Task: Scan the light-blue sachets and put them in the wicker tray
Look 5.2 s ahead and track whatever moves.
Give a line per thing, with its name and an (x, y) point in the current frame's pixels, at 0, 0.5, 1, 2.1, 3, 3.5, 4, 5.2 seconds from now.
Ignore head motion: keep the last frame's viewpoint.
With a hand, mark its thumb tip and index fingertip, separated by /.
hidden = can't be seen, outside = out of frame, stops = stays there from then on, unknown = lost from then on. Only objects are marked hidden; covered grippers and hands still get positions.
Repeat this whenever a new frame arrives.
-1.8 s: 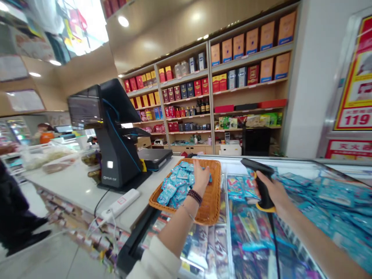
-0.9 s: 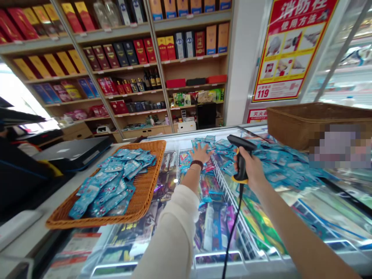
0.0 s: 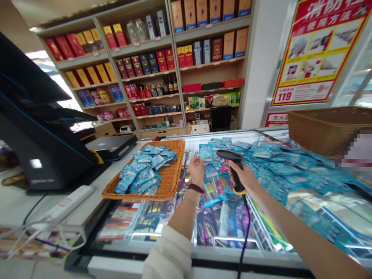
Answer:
black and yellow barcode scanner: (235, 169) (231, 172) (231, 173) (204, 155) (232, 168) (231, 171) (231, 170) hidden
light-blue sachet: (206, 152) (203, 151) (203, 151) (154, 151) hidden hidden hidden hidden
light-blue sachet: hidden hidden hidden hidden (209, 158) (207, 157) (208, 157) (152, 151)
left hand: (204, 157)/(200, 157) (201, 157)/(198, 156) (201, 157)/(199, 156) (157, 150)/(154, 143) (204, 161)/(204, 162) (202, 160)/(201, 162) (202, 160)/(202, 161) (152, 152)/(151, 143)
right hand: (226, 160)/(230, 169) (221, 165)/(228, 177) (221, 165)/(228, 177) (194, 146)/(198, 151) (224, 159)/(227, 167) stops

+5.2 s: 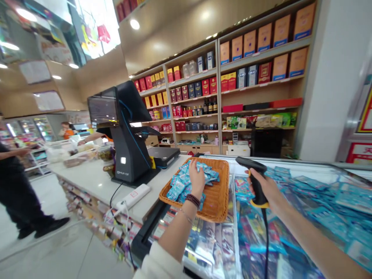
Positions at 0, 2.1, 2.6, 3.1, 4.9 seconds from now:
black and yellow barcode scanner: hidden (299, 217) (278, 188) (281, 192) (311, 217)
light-blue sachet: hidden hidden (234, 170) (209, 172) hidden

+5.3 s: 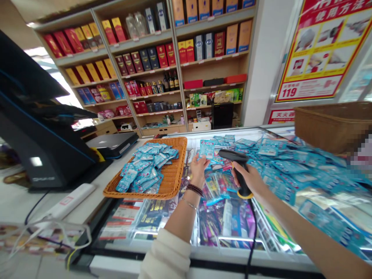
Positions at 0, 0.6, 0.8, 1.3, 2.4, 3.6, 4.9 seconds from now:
black and yellow barcode scanner: (239, 171) (237, 173) (236, 173) (236, 174) (209, 149) (241, 162) hidden
light-blue sachet: (207, 149) (202, 148) (202, 149) (201, 149) (168, 153) hidden hidden
light-blue sachet: hidden hidden hidden hidden hidden (214, 156) (197, 152)
left hand: (206, 154)/(199, 156) (202, 153)/(197, 158) (202, 153)/(197, 158) (201, 152)/(197, 158) (170, 151)/(163, 147) (217, 160)/(212, 150) (200, 157)/(194, 159)
right hand: (231, 161)/(234, 174) (228, 163)/(232, 176) (227, 164)/(232, 177) (226, 165)/(230, 177) (201, 139)/(203, 146) (235, 150)/(238, 159) unknown

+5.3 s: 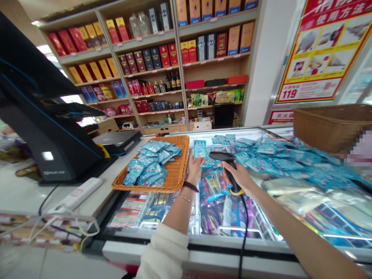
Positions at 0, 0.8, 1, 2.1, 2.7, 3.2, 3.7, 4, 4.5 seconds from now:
black and yellow barcode scanner: (229, 170) (204, 147) (197, 151) (237, 165) (235, 169) (234, 170) (233, 167) (221, 152) (217, 152)
light-blue sachet: (199, 149) (167, 142) hidden hidden hidden hidden hidden hidden hidden
light-blue sachet: hidden hidden hidden (210, 154) (204, 152) (204, 152) (206, 155) (190, 143) (140, 151)
left hand: (203, 153)/(198, 155) (171, 147)/(166, 148) unknown
right hand: (219, 162)/(223, 168) (197, 139)/(199, 145) (189, 141)/(192, 147) (230, 154)/(232, 162) (225, 161)/(229, 169) (223, 163)/(229, 173) (224, 157)/(227, 164) (214, 142)/(215, 149) (208, 142)/(211, 148)

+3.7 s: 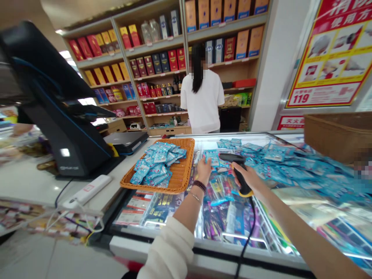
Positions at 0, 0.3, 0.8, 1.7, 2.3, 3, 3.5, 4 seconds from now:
black and yellow barcode scanner: (238, 172) (227, 156) (222, 157) (287, 169) (241, 168) (246, 174) (243, 175) (242, 163)
light-blue sachet: (212, 159) (196, 146) (148, 152) hidden hidden hidden hidden hidden
light-blue sachet: hidden hidden hidden (257, 166) (222, 160) (213, 159) (212, 158) (217, 152)
left hand: (213, 153)/(210, 158) (198, 142)/(196, 149) (151, 153)/(145, 143) (266, 171)/(256, 160) (219, 157)/(216, 162) (205, 158)/(207, 156) (204, 157)/(206, 156) (210, 152)/(211, 151)
right hand: (229, 161)/(233, 169) (220, 146)/(221, 153) (214, 146)/(216, 152) (281, 156)/(281, 163) (236, 156)/(237, 163) (237, 165)/(242, 176) (233, 168)/(240, 179) (233, 152)/(235, 160)

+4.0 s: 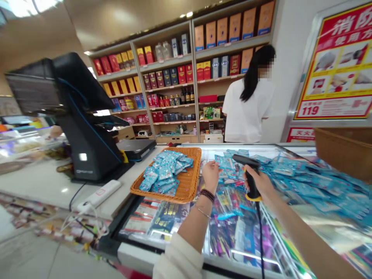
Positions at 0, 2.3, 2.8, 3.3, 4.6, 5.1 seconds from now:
black and yellow barcode scanner: (250, 176) (246, 185) (247, 184) (227, 168) (269, 184) (264, 187)
right hand: (240, 164)/(243, 172) (234, 178)/(243, 191) (236, 174)/(242, 185) (220, 158)/(221, 164) (261, 170)/(263, 179) (253, 176)/(259, 185)

